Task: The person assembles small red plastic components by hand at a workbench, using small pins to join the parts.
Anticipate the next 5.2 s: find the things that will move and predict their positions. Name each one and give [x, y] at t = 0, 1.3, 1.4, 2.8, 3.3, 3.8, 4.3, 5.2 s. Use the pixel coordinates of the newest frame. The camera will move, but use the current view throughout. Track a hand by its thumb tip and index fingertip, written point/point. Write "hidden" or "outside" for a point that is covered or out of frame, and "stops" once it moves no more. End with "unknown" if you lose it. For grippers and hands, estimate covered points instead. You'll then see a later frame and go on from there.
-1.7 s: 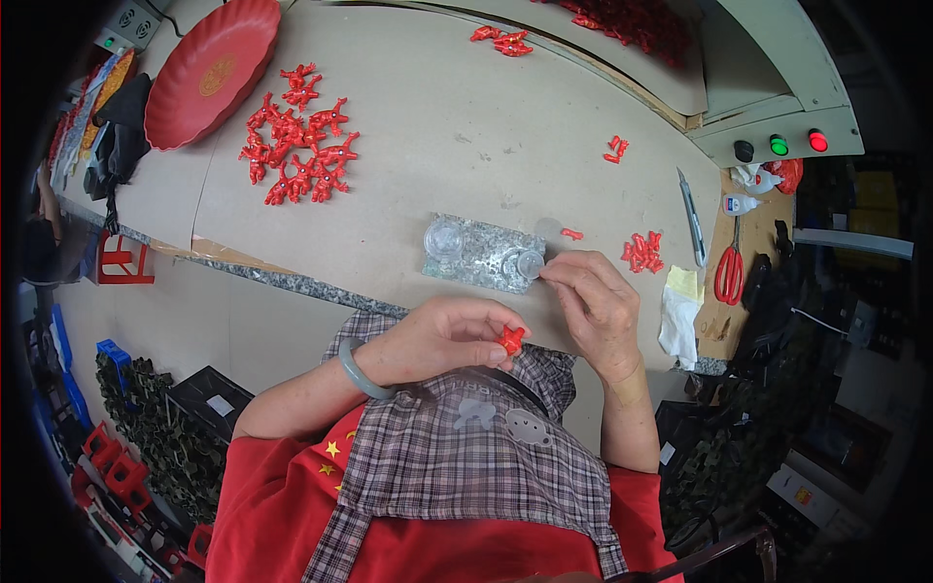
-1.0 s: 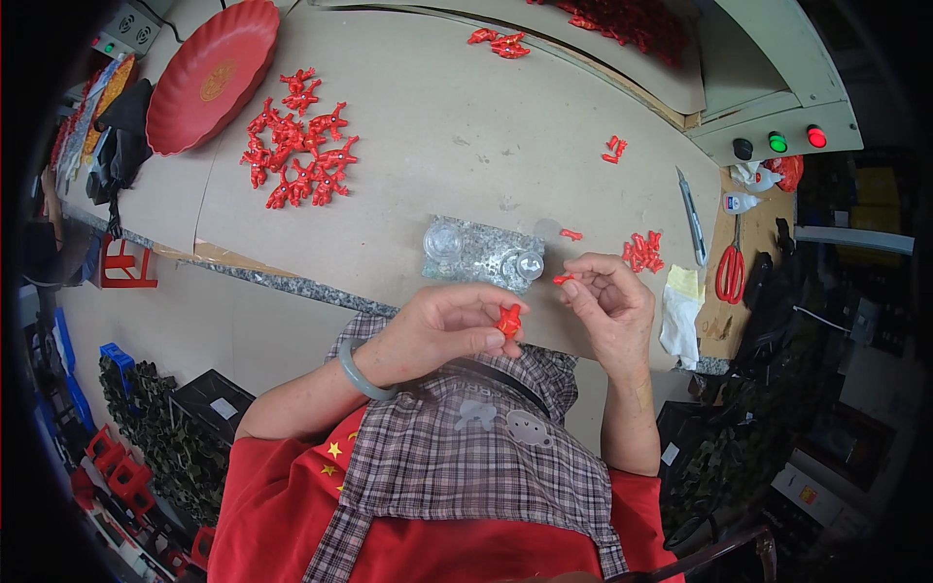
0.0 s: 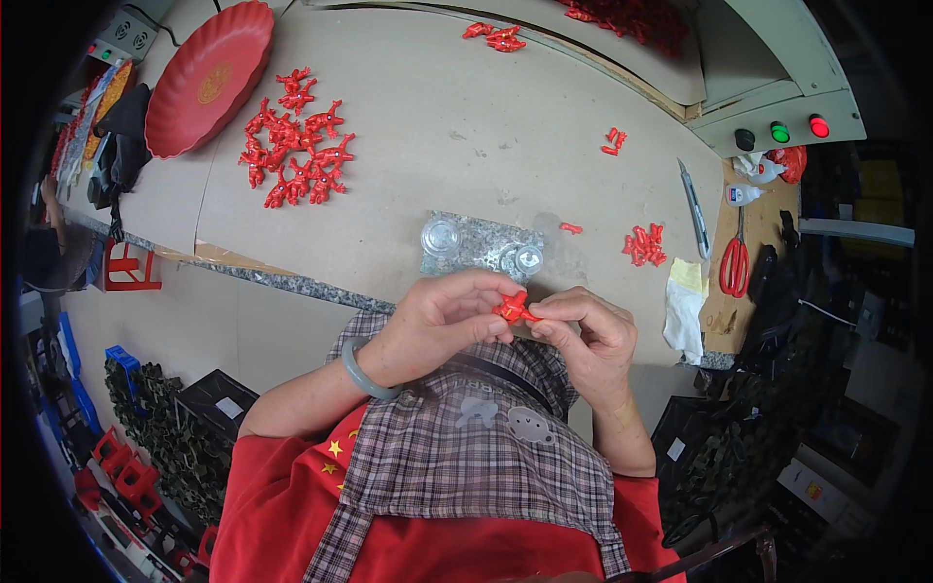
red plastic figure body: [512, 308] [510, 320] [510, 320] [511, 322] [510, 314] [510, 312] [510, 320] [538, 313]
small red plastic limb: [531, 316] [527, 330] [527, 330] [527, 332] [526, 325] [532, 324] [527, 330] [560, 324]
left hand: [502, 322]/[518, 287] [503, 336]/[522, 301] [503, 337]/[522, 302] [502, 335]/[523, 302] [502, 328]/[520, 295] [502, 326]/[518, 292] [504, 332]/[521, 301] [528, 328]/[546, 281]
right hand: [530, 323]/[533, 308] [526, 333]/[533, 319] [527, 334]/[534, 319] [521, 335]/[532, 320] [523, 327]/[532, 314] [516, 329]/[537, 308] [515, 333]/[531, 319] [682, 315]/[691, 302]

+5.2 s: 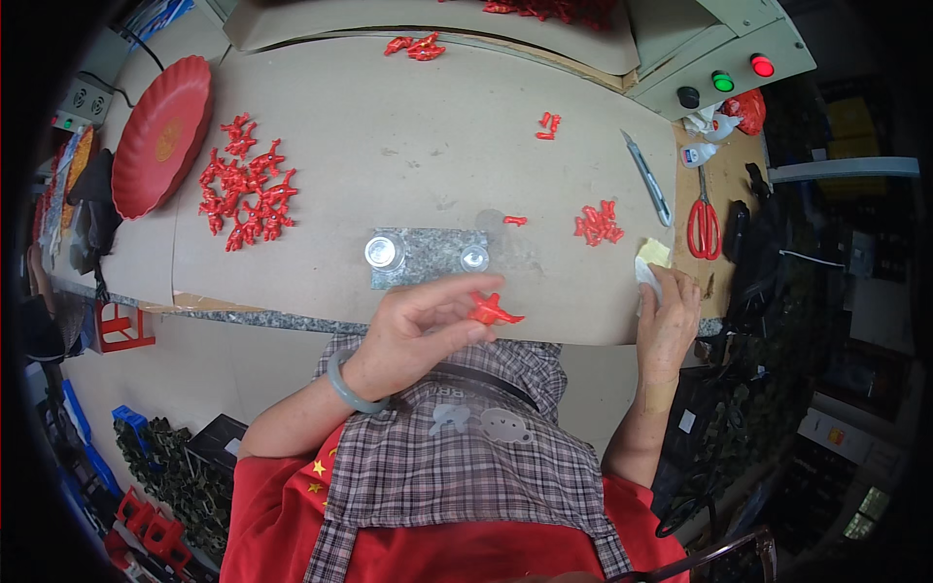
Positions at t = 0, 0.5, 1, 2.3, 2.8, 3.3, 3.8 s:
red plastic figure body: [488, 310] [506, 313] hidden [506, 316] [506, 322] [506, 323] [387, 245]
small red plastic limb: [512, 318] [529, 321] hidden [528, 327] [525, 333] [524, 332] [415, 262]
white and yellow cloth: [650, 264] [560, 317] [510, 305] [658, 283] stops
left hand: [480, 327]/[491, 277] [497, 332]/[509, 296] [500, 337]/[507, 301] [499, 332]/[510, 304] [498, 336]/[513, 306] [499, 339]/[514, 306] [384, 264]/[400, 227]
right hand: [652, 286]/[659, 271] [562, 322]/[569, 307] [520, 323]/[528, 312] [624, 290]/[643, 252] [516, 341]/[531, 323] [515, 339]/[529, 321] [543, 268]/[548, 257]

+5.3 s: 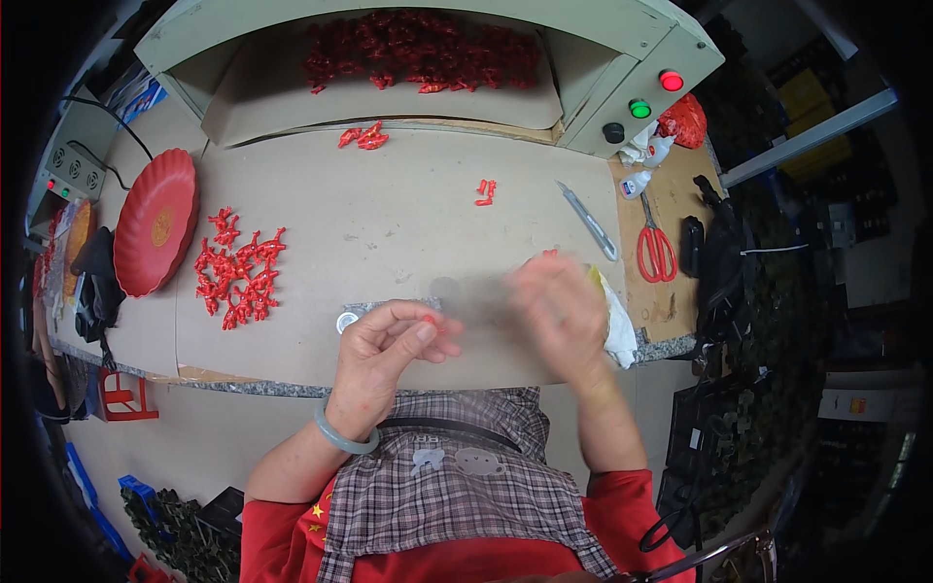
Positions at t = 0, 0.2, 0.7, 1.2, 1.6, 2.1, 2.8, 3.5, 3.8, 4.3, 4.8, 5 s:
small red plastic limb: [430, 319] [465, 354] [470, 356] [479, 354] [483, 357] [486, 358] [494, 371] [488, 376] [484, 374] [481, 369] [495, 384] [484, 373]
silver utility knife: [589, 222] [586, 212] [585, 247] [506, 370] [512, 365] [513, 366] [525, 376] [524, 382] [524, 379] [617, 291] [602, 224] [603, 230]
left hand: [434, 329]/[444, 320] [452, 355]/[463, 348] [462, 361]/[474, 355] [470, 363]/[480, 354] [472, 365]/[483, 358] [476, 369]/[484, 361] [485, 387]/[494, 378] [482, 391]/[488, 382] [477, 390]/[484, 382] [475, 377]/[480, 369] [484, 390]/[499, 388] [476, 374]/[491, 366]
right hand: [523, 286]/[527, 272] [604, 230]/[606, 212] [581, 264]/[583, 243] [512, 379]/[508, 347] [515, 375]/[512, 344] [516, 375]/[512, 346] [523, 384]/[524, 352] [522, 388]/[526, 356] [529, 383]/[529, 355] [616, 299]/[621, 276] [615, 229]/[618, 218] [573, 274]/[569, 258]

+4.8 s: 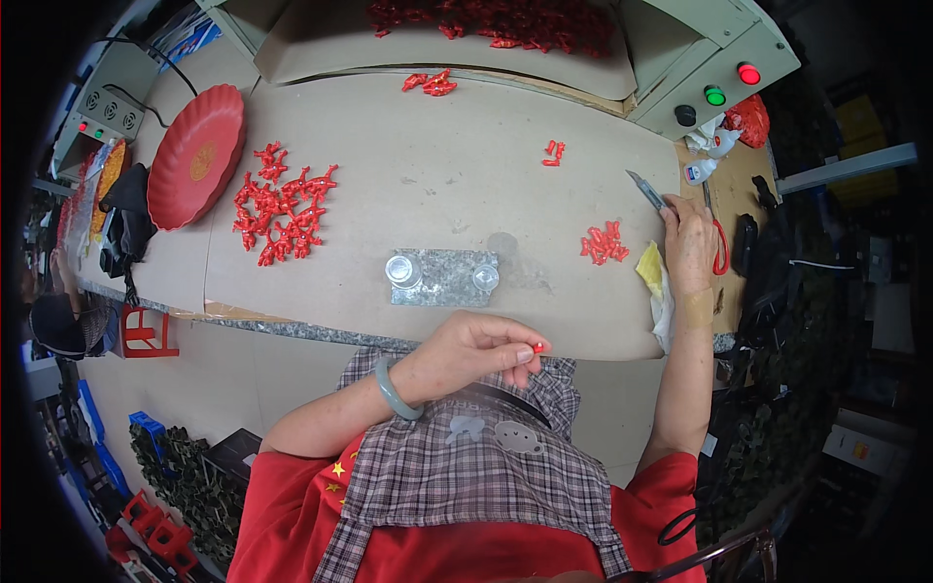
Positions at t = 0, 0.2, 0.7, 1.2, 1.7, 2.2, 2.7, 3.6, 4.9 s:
small red plastic limb: [538, 348] [528, 335] [530, 322] [567, 253] [556, 261] stops
red plastic figure body: [440, 89] [440, 89] [440, 89] [440, 89] [438, 87] [429, 133] [416, 225] [456, 334] [466, 343]
small red plastic limb: [550, 163] [550, 163] [550, 163] [550, 163] [550, 163] [545, 167] [536, 232] [477, 333] [489, 284]
left hand: [526, 353]/[541, 353] [520, 335]/[536, 328] [519, 325]/[519, 292] [396, 141]/[397, 133] [426, 93]/[434, 87] [432, 98]/[438, 85] [416, 242]/[437, 215] [472, 337]/[470, 327] [468, 357]/[488, 338]
right hand: [670, 208]/[674, 197] [627, 245]/[625, 228] [538, 319]/[535, 305] [575, 259]/[574, 250] [573, 245]/[575, 236] [557, 173]/[552, 165] [545, 241]/[549, 233] [490, 338]/[486, 319] [509, 285]/[503, 276]

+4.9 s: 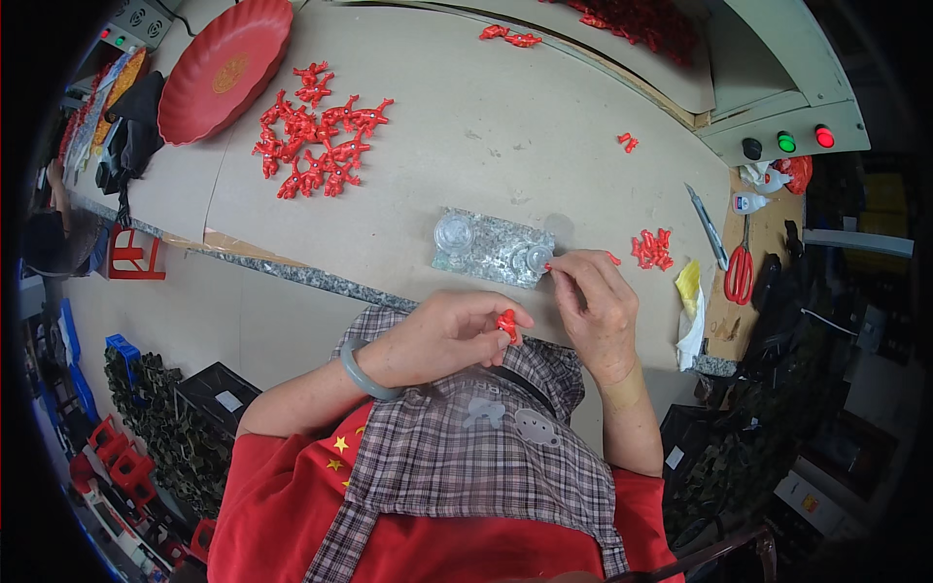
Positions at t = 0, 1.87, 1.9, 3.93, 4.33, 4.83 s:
red plastic figure body: [507, 325] [515, 308] [515, 308] [517, 309] [519, 308] [522, 299]
small red plastic limb: [548, 268] [529, 311] [529, 311] hidden hidden [539, 307]
left hand: [506, 341]/[531, 324] [513, 318]/[530, 285] [513, 316]/[530, 283] unknown
right hand: [560, 272]/[559, 262] [529, 319]/[535, 304] [528, 319]/[535, 304] [516, 322]/[532, 307] [522, 319]/[535, 306] [531, 314]/[541, 295]

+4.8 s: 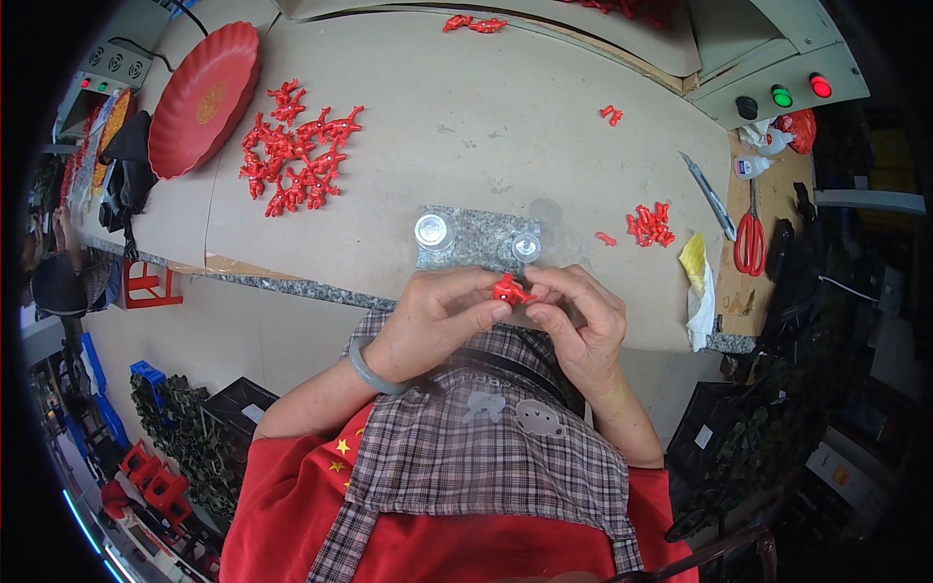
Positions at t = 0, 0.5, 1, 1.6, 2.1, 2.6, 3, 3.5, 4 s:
small red plastic limb: [605, 238] [605, 238] [605, 238] [600, 243] [559, 259] [543, 253] [538, 255] [537, 255] [554, 270]
red plastic figure body: [509, 291] [507, 295] [518, 302] [514, 301] [507, 308] [506, 325] [499, 313] [503, 312] [503, 297]
left hand: [505, 312]/[513, 289] [509, 313]/[512, 289] [507, 321]/[521, 281] [507, 310]/[524, 273] [507, 334]/[520, 294] [508, 355]/[516, 322] [509, 343]/[521, 315] [508, 338]/[523, 312] [500, 312]/[517, 285]
right hand: [522, 306]/[529, 285] [519, 310]/[523, 295] [531, 313]/[536, 295] [610, 248]/[615, 238] [563, 263]/[565, 251] [554, 256]/[553, 244] [556, 262]/[551, 247] [558, 269]/[548, 246] [562, 276]/[560, 260]

